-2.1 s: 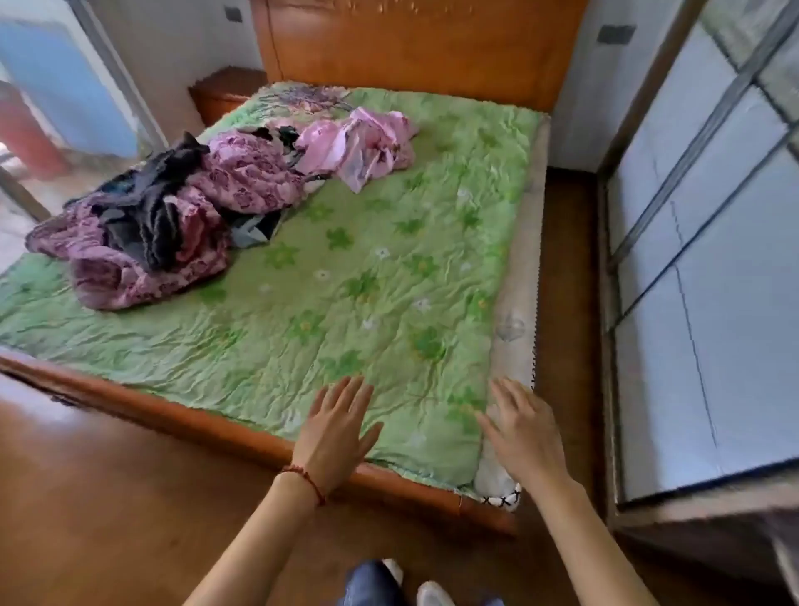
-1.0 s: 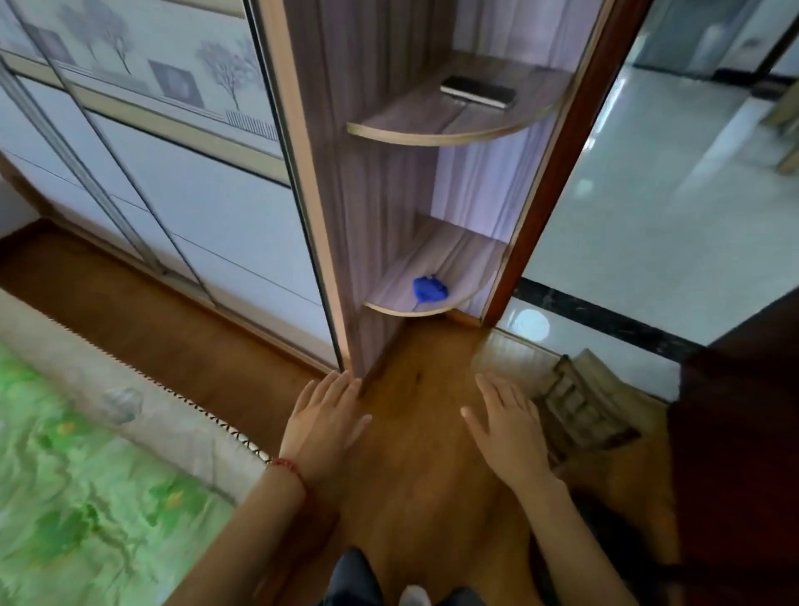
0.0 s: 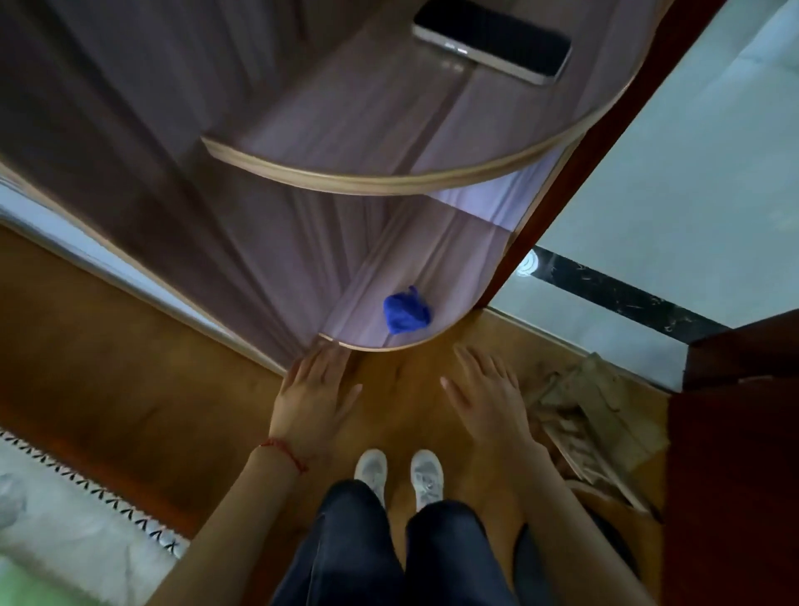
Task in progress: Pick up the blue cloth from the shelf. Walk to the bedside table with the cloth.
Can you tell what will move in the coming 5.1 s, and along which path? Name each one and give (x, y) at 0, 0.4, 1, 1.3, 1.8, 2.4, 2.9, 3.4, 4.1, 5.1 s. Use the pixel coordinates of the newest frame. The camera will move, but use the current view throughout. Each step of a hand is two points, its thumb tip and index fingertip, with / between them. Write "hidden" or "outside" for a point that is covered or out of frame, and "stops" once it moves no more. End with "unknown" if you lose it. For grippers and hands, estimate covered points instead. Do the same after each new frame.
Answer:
blue cloth: (406, 312) (406, 312) (399, 309) (397, 314) (391, 345) (325, 393) outside outside hidden hidden
left hand: (357, 382)/(340, 361) (366, 354)/(351, 354) (356, 353)/(339, 349) (342, 360)/(326, 360) (296, 401)/(280, 402) (224, 557)/(195, 552) outside unknown
right hand: (444, 370)/(458, 342) (417, 319)/(426, 300) (394, 311)/(404, 295) (391, 316)/(397, 295) (394, 373)/(388, 332) (341, 427)/(317, 390) outside outside unknown

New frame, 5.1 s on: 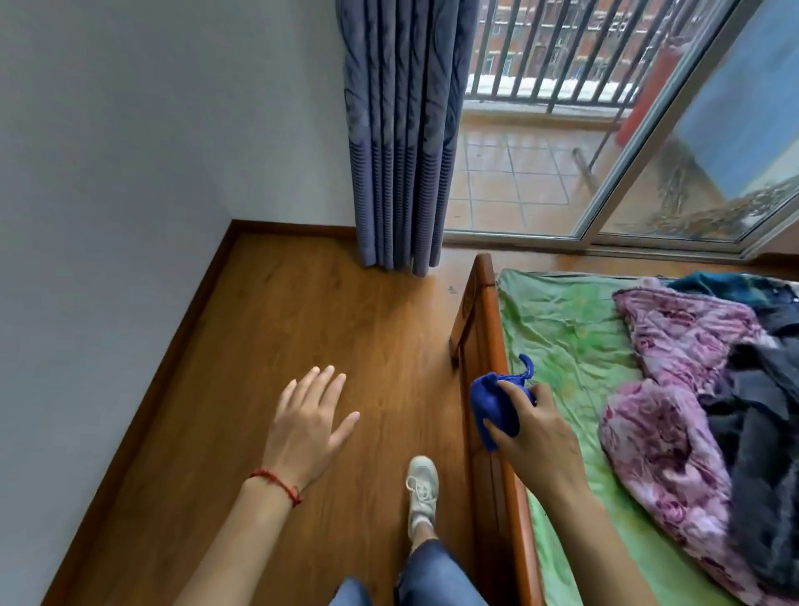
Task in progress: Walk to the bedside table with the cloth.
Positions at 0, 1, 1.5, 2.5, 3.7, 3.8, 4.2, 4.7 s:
blue cloth: (499, 402) (475, 160) (508, 136) (607, 152) outside outside outside outside
left hand: (358, 398)/(335, 393) (399, 142)/(386, 161) (455, 121)/(449, 123) (588, 113)/(592, 122) outside outside outside outside
right hand: (491, 427)/(498, 382) (468, 173)/(476, 151) (497, 146)/(509, 131) (595, 150)/(616, 153) outside outside outside outside

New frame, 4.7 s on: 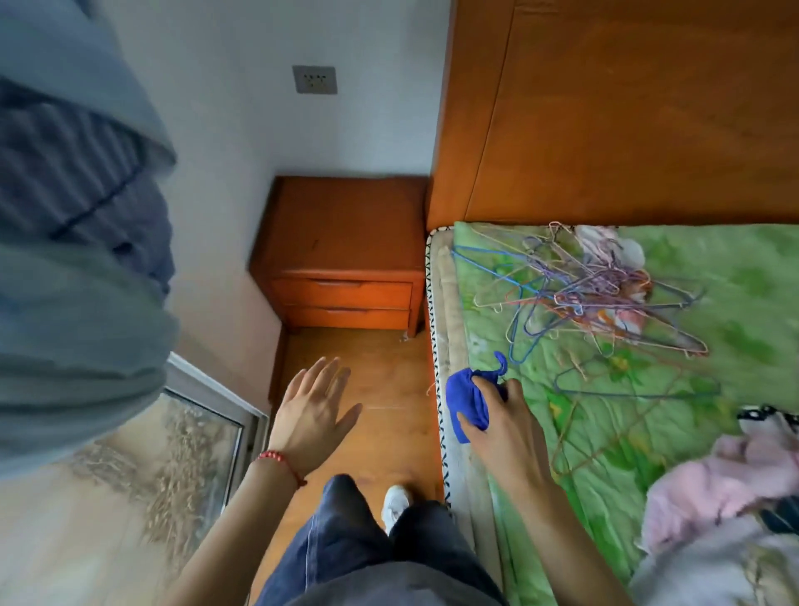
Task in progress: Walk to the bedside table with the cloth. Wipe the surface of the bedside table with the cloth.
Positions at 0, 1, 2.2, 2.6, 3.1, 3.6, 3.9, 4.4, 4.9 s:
blue cloth: (472, 399) (379, 212) (402, 244) (407, 243) (410, 260) (391, 258) (386, 257) (396, 245) (400, 240)
left hand: (362, 390)/(340, 384) (296, 245)/(278, 249) (366, 248)/(362, 239) (368, 255)/(362, 247) (369, 254)/(362, 247) (368, 255)/(362, 246) (368, 254)/(362, 246) (368, 253)/(361, 247) (375, 231)/(369, 222)
right hand: (460, 430)/(470, 394) (374, 221)/(375, 202) (396, 244)/(405, 238) (400, 242)/(409, 238) (403, 259)/(416, 257) (383, 257)/(394, 254) (376, 257)/(388, 252) (386, 244)/(398, 240) (392, 237)/(403, 235)

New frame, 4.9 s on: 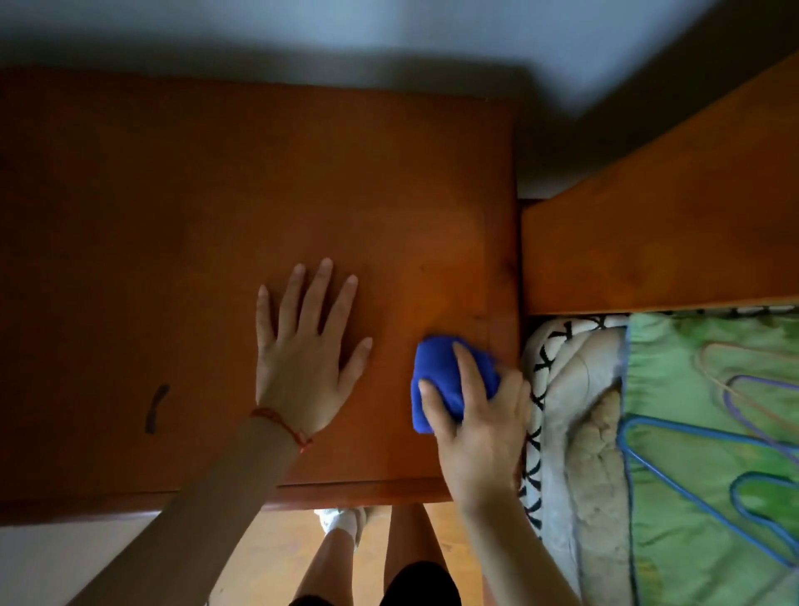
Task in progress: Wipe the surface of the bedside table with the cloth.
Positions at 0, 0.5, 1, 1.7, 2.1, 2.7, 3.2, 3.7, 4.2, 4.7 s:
blue cloth: (452, 379) (493, 296) (457, 278) (468, 162) (455, 134) (415, 121) (402, 196) (408, 279) (404, 276) (410, 281)
left hand: (366, 331)/(344, 277) (370, 324)/(343, 278) (369, 324)/(345, 279) (370, 320)/(348, 281) (348, 228)/(328, 184) (345, 232)/(329, 186) (335, 284)/(314, 241) (331, 293)/(313, 243) (333, 294)/(315, 246) (323, 393)/(313, 340)
right hand: (426, 374)/(458, 346) (481, 278)/(522, 286) (437, 269)/(476, 256) (452, 149)/(489, 142) (438, 123)/(470, 119) (391, 117)/(423, 101) (378, 190)/(411, 164) (377, 282)/(409, 255) (375, 265)/(410, 239) (383, 272)/(423, 245)

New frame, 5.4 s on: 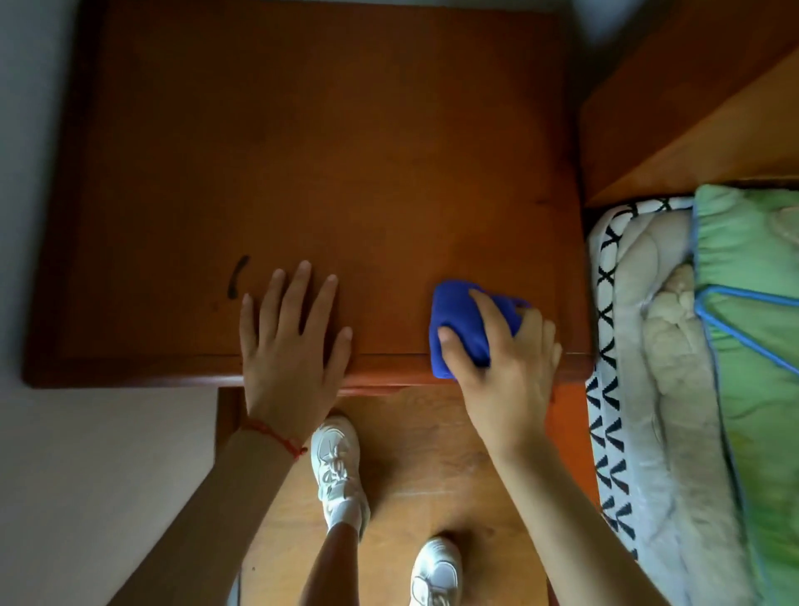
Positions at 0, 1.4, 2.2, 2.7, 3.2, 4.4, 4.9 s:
blue cloth: (472, 325) (418, 236) (422, 148) (425, 58) (426, 13) (367, 119) (372, 156)
left hand: (346, 318)/(326, 276) (349, 276)/(338, 232) (353, 189)/(342, 148) (355, 124)/(339, 88) (356, 107)/(339, 87) (302, 143)/(295, 107) (301, 176)/(292, 143)
right hand: (443, 322)/(471, 296) (392, 220)/(426, 200) (399, 132)/(430, 124) (401, 44)/(433, 41) outside (338, 113)/(375, 99) (345, 145)/(380, 127)

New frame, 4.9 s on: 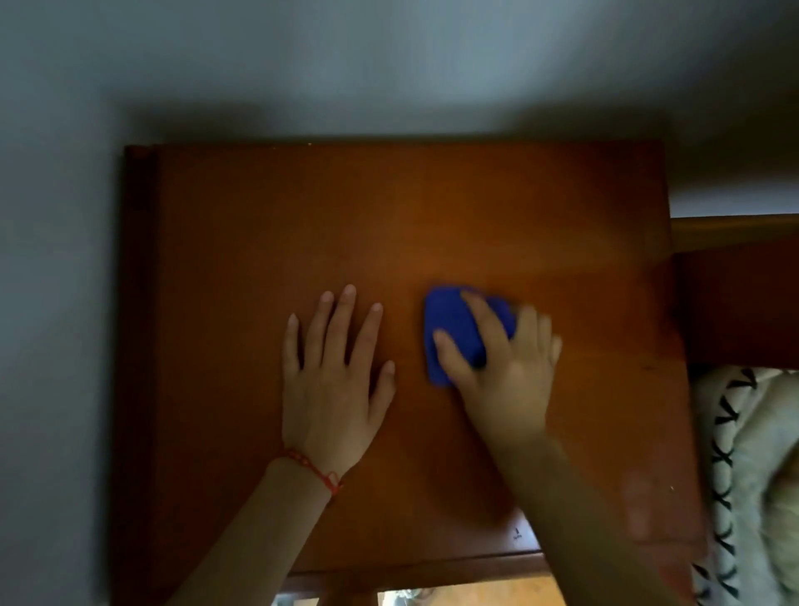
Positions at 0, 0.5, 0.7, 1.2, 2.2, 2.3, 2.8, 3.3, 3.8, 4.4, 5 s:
blue cloth: (466, 331) (467, 349) (465, 444) (478, 515) (431, 560) (443, 562) (415, 520) (414, 416) (407, 275) (409, 151) (345, 148)
left hand: (387, 353)/(369, 304) (392, 437)/(372, 385) (391, 444)/(371, 390) (391, 476)/(366, 417) (330, 539)/(308, 484) (329, 540)/(308, 484) (342, 483)/(322, 428) (346, 443)/(330, 388) (330, 309)/(305, 262) (323, 301)/(302, 257) (299, 282)/(275, 236)
right hand: (438, 325)/(468, 290) (439, 346)/(470, 309) (433, 444)/(467, 400) (446, 522)/(475, 473) (403, 571)/(441, 517) (411, 569)/(456, 522) (384, 526)/(421, 473) (384, 418)/(417, 377) (378, 267)/(411, 240) (386, 141)/(422, 118) (314, 146)/(349, 114)

